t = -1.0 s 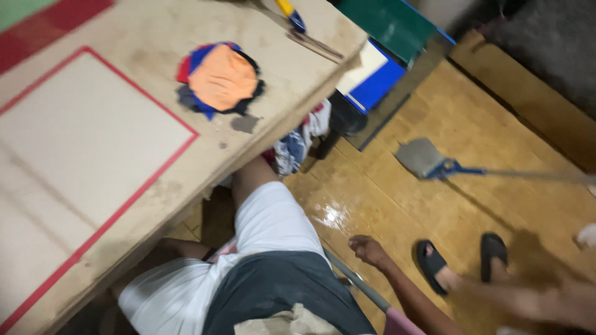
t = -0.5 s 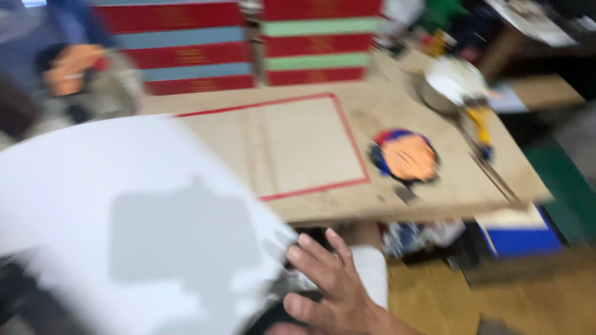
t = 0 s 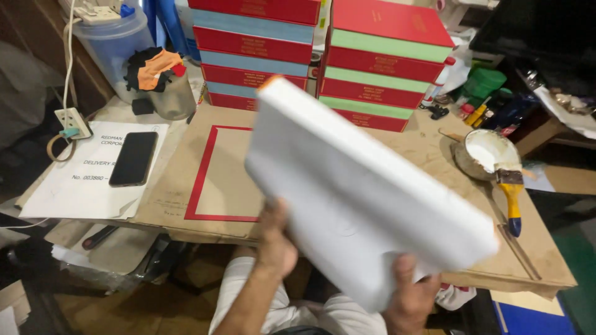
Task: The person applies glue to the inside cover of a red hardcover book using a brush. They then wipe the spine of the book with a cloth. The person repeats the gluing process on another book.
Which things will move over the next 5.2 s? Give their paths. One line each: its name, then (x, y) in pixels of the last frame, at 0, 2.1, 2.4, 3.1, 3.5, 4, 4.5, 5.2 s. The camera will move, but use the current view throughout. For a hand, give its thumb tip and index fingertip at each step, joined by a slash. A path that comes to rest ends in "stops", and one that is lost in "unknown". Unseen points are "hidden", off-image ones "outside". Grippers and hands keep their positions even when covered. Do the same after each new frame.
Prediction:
red hardcover book cover: (233, 177) (296, 177) (300, 177) (271, 214) (251, 207) stops
white page block with green edges: (363, 195) hidden (411, 225) (347, 204) (351, 205) (340, 201) (342, 202) (336, 204)
left hand: (268, 197)/(278, 181) (296, 147)/(290, 134) (302, 144)/(295, 128) (297, 165)/(297, 159) (304, 190)/(301, 162) (304, 187)/(299, 169) (304, 189)/(299, 177) (301, 191)/(295, 177)

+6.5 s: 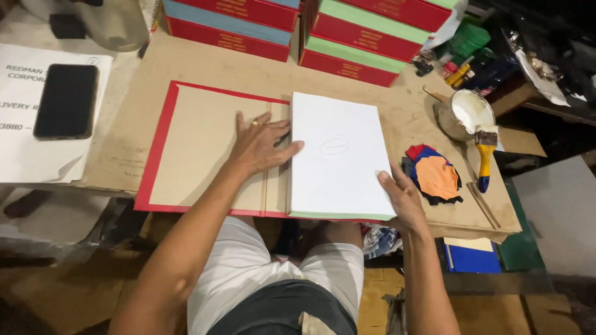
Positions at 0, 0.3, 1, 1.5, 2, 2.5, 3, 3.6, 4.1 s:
red hardcover book cover: (247, 158) (251, 156) (262, 153) (264, 154) (266, 156) (265, 158) (245, 156) (251, 134) (345, 159)
white page block with green edges: (339, 155) (339, 155) (339, 155) (339, 155) (339, 155) (339, 155) (339, 155) (334, 161) (363, 220)
left hand: (301, 145)/(291, 129) (303, 144)/(289, 129) (299, 233)/(289, 192) (297, 216)/(291, 196) (297, 218)/(292, 197) (295, 217)/(290, 198) (288, 252)/(287, 245) (252, 173)/(249, 205) (370, 236)/(357, 188)
right hand: (376, 168)/(381, 155) (380, 170)/(383, 157) (385, 228)/(392, 207) (386, 222)/(388, 208) (385, 220)/(388, 209) (385, 219)/(387, 210) (405, 205)/(401, 193) (382, 159)/(383, 146) (383, 161)/(384, 145)

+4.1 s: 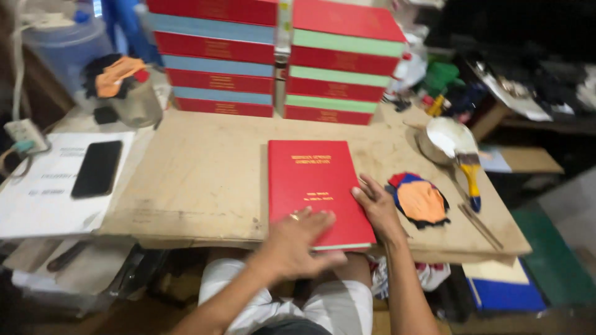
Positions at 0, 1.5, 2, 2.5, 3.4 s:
red hardcover book cover: (317, 191) (303, 240) (306, 231) (322, 190) (301, 191)
white page block with green edges: (340, 247) hidden (355, 213) (353, 145) (324, 139)
left hand: (341, 260)/(331, 216) (262, 266)/(265, 263) (239, 228)/(270, 214) (240, 147)/(267, 138) (237, 170)/(266, 157)

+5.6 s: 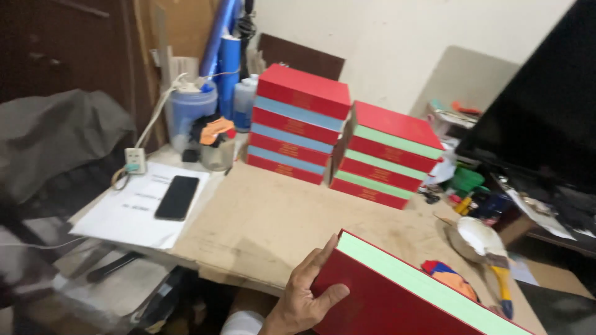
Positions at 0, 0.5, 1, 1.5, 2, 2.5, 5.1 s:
red hardcover book cover: (400, 302) (382, 323) outside outside (372, 316) (384, 287) (341, 295)
white page block with green edges: (424, 284) (394, 284) (390, 302) (386, 307) (392, 272) (435, 255) hidden
left hand: (347, 289)/(336, 238) (319, 268)/(312, 230) (302, 285)/(299, 248) (296, 282)/(280, 232) (286, 241)/(279, 214) (319, 249)/(329, 244) (373, 249)/(366, 246)

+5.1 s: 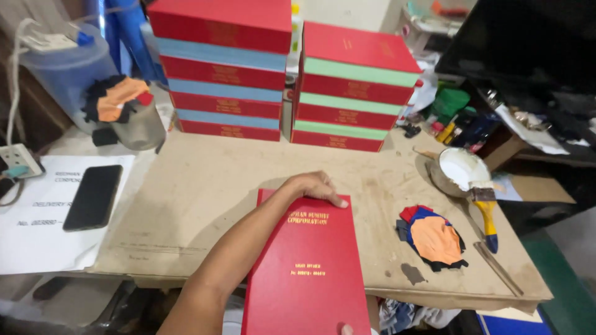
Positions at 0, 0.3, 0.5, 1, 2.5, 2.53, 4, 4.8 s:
red hardcover book cover: (307, 265) (310, 243) (306, 243) (310, 228) (209, 215) stops
white page block with green edges: hidden hidden hidden (301, 288) (304, 223) stops
yellow and blue handled brush: (486, 214) (486, 214) (486, 214) (486, 214) hidden hidden (474, 161) (506, 176)
left hand: (341, 205)/(335, 201) (342, 185)/(336, 166) (336, 199)/(338, 176) (283, 324)/(282, 260) (256, 219)/(257, 211) (264, 216)/(265, 206) (287, 234)/(282, 202) (289, 231)/(285, 202)

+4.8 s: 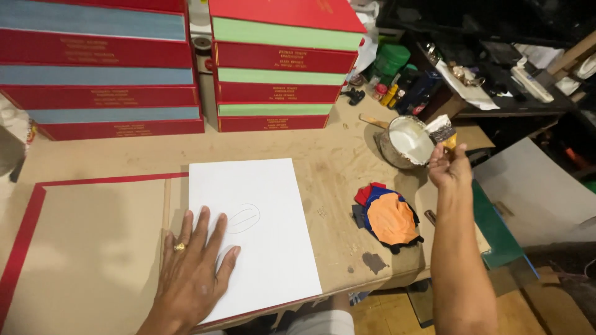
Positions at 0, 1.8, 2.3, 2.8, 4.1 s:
yellow and blue handled brush: (447, 140) (218, 146) (227, 152) (252, 189) (244, 245)
right hand: (463, 142)/(450, 144) (207, 159)/(205, 150) (232, 164)/(223, 154) (249, 199)/(244, 198) (257, 234)/(250, 240)

